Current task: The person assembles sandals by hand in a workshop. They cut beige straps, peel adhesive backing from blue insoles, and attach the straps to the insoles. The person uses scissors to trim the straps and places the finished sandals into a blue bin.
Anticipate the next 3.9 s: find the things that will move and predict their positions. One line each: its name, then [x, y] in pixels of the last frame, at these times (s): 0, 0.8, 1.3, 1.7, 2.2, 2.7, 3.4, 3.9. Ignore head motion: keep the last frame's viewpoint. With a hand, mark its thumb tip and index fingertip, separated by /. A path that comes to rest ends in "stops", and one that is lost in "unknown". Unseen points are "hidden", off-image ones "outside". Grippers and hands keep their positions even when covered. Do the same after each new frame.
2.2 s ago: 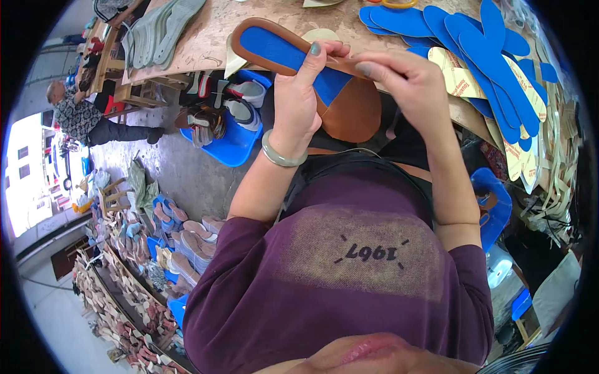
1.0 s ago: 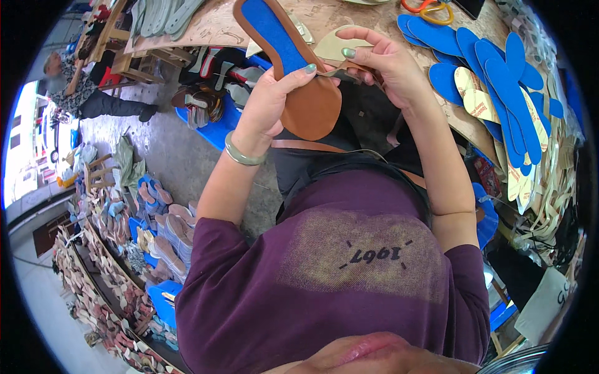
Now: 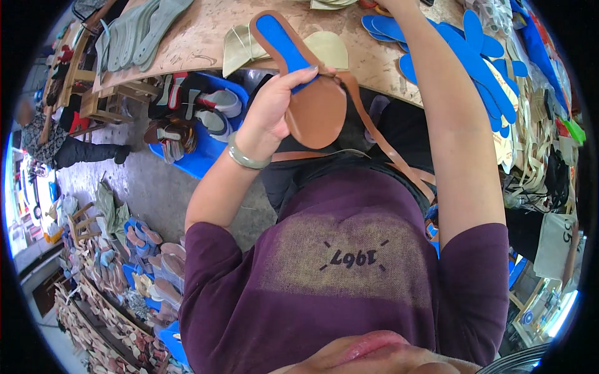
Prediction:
blue insole with brown trim and toe cover: [301, 81] [332, 108] [357, 145] [310, 98] [304, 88] [302, 92] [337, 87] [350, 92]
orange-handled scissors: [373, 4] [401, 148] [395, 146] [392, 150] [371, 9] [384, 9] stops
long brown strap: [386, 147] [338, 90] [418, 184] [391, 173] [395, 161] stops
left hand: [313, 71]/[328, 71] [358, 85]/[355, 70] [364, 110]/[368, 91] [339, 95]/[339, 85] [327, 87]/[325, 76] [325, 96]/[323, 83] [364, 94]/[366, 84] [380, 110]/[379, 87]
right hand: outside [405, 186]/[387, 142] [380, 175]/[385, 134] [380, 168]/[382, 136] [366, 8]/[370, 6] [347, 122]/[342, 110] [383, 106]/[388, 89] [393, 110]/[400, 89]

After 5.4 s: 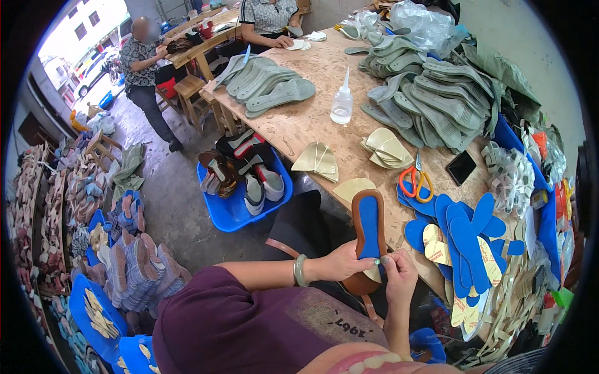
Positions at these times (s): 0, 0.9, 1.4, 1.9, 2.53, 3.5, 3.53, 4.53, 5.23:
blue insole with brown trim and toe cover: [368, 240] [373, 248] [371, 248] [356, 239] [373, 262] [408, 224] [406, 215] [370, 201] [384, 155]
long brown strap: [369, 307] [369, 307] [369, 307] [369, 307] [369, 307] [369, 307] [369, 307] [369, 307] [341, 288]
left hand: [374, 262]/[382, 251] [376, 263]/[388, 262] [378, 266]/[385, 268] [371, 263]/[380, 257] [387, 282]/[387, 282] [363, 222]/[377, 198] [352, 219]/[367, 199] [394, 172]/[394, 186] [324, 264]/[330, 258]
right hand: [383, 258]/[383, 261] [383, 272]/[385, 273] [380, 275]/[381, 277] [367, 277]/[371, 273] [390, 277]/[392, 266] [394, 259]/[411, 249] [385, 261]/[403, 250] [380, 258]/[370, 266] [387, 333]/[390, 329]

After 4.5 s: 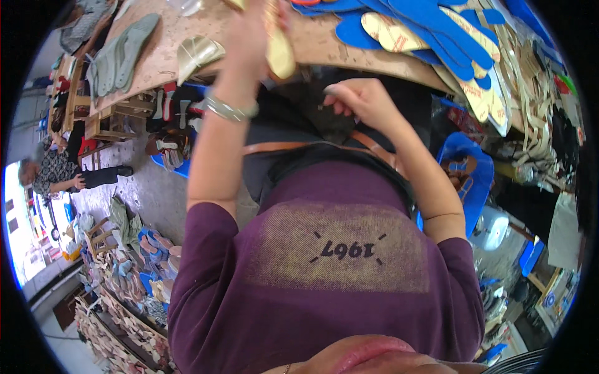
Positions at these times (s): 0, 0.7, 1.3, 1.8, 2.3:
blue insole with brown trim and toe cover: [277, 42] outside stops
long brown strap: [367, 143] [345, 140] outside outside outside
left hand: outside/[278, 6] [287, 136]/[287, 125] unknown
right hand: [331, 85]/[331, 100] [410, 163]/[410, 157] unknown

